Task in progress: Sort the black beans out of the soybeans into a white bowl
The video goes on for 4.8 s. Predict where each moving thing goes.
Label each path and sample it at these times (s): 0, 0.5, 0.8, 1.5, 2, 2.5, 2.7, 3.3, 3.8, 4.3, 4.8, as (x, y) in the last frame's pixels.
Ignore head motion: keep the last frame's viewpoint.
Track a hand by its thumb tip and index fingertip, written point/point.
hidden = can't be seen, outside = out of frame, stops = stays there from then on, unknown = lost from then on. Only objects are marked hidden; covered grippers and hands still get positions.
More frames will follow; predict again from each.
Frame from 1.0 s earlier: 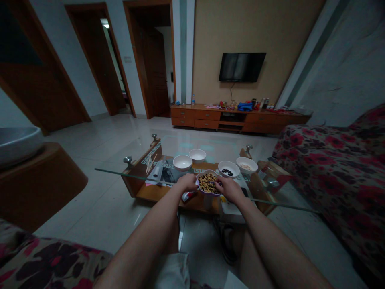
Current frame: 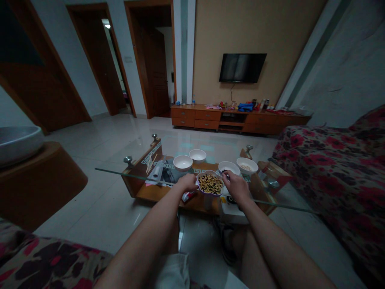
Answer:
small purple spoon: (226, 173) (232, 173) (226, 174) (214, 183) (214, 183) (214, 183) (214, 183) (213, 183) (214, 182) (230, 172) (229, 172)
right hand: (224, 176)/(224, 175) (232, 173)/(233, 174) (225, 176)/(226, 176) (215, 183)/(215, 184) (214, 184)/(214, 184) (214, 184)/(214, 184) (214, 184)/(214, 184) (214, 183)/(214, 184) (216, 182)/(214, 181) (230, 173)/(231, 173) (228, 173)/(230, 172)

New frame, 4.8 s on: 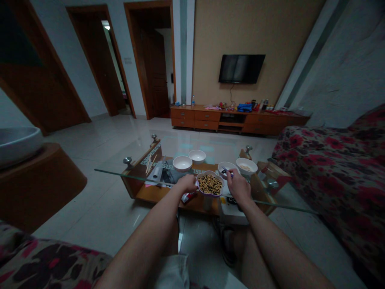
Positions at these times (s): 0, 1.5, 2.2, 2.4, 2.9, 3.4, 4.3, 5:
small purple spoon: (229, 173) (211, 187) (211, 187) (210, 187) (210, 187) (215, 183) (220, 178) (213, 177)
right hand: (228, 173)/(229, 173) (211, 189)/(212, 188) (211, 189)/(211, 189) (211, 189)/(210, 189) (210, 189)/(210, 189) (215, 184)/(215, 184) (221, 178)/(221, 177) (214, 178)/(214, 179)

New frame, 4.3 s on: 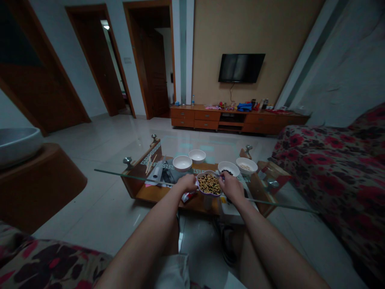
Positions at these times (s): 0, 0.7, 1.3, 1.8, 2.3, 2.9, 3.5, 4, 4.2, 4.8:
small purple spoon: (220, 177) (213, 177) (212, 177) (215, 175) (214, 176) (212, 177) (213, 177) (213, 177) (213, 176) (228, 172)
right hand: (221, 178)/(221, 177) (214, 178)/(214, 178) (213, 178)/(213, 178) (216, 178)/(215, 178) (215, 179)/(215, 178) (214, 178)/(213, 178) (214, 178)/(213, 178) (213, 178)/(213, 177) (214, 178)/(213, 177) (229, 175)/(229, 174)

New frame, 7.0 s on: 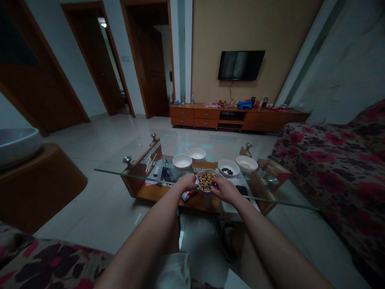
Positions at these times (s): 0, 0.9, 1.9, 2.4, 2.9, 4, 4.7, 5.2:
small purple spoon: (211, 185) (211, 186) (211, 186) (211, 186) (212, 185) (233, 171) (219, 182) (215, 187)
right hand: (212, 187)/(212, 187) (211, 187)/(211, 187) (212, 187)/(212, 188) (212, 187)/(211, 188) (212, 187)/(211, 188) (233, 171)/(234, 171) (219, 182)/(217, 182) (215, 188)/(213, 188)

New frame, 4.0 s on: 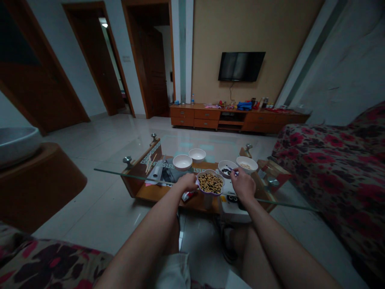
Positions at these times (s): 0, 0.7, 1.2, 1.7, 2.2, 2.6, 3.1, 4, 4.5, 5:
small purple spoon: (233, 172) (219, 183) (215, 187) (212, 187) (212, 187) (212, 187) (212, 186) (227, 171) (235, 171) (223, 177)
right hand: (233, 172)/(234, 172) (219, 183)/(217, 183) (216, 189)/(213, 189) (213, 187)/(211, 188) (212, 187)/(210, 187) (212, 187)/(211, 188) (212, 187)/(211, 188) (227, 173)/(227, 172) (236, 171)/(237, 171) (223, 178)/(223, 178)

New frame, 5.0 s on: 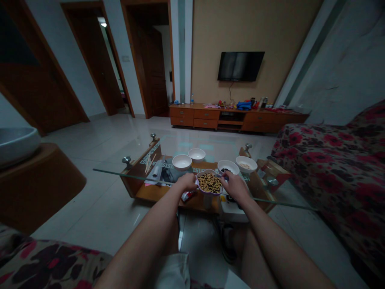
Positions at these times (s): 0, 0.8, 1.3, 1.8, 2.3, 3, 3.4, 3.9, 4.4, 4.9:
small purple spoon: (222, 177) (222, 182) (222, 183) (222, 182) (222, 182) (220, 182) (226, 172) (232, 172) (225, 175) (223, 176)
right hand: (222, 178)/(222, 178) (222, 182)/(222, 182) (221, 183)/(221, 183) (221, 183)/(221, 182) (221, 183)/(220, 183) (220, 182)/(220, 182) (226, 174)/(227, 174) (233, 172)/(235, 173) (224, 176)/(225, 175) (223, 177)/(224, 177)

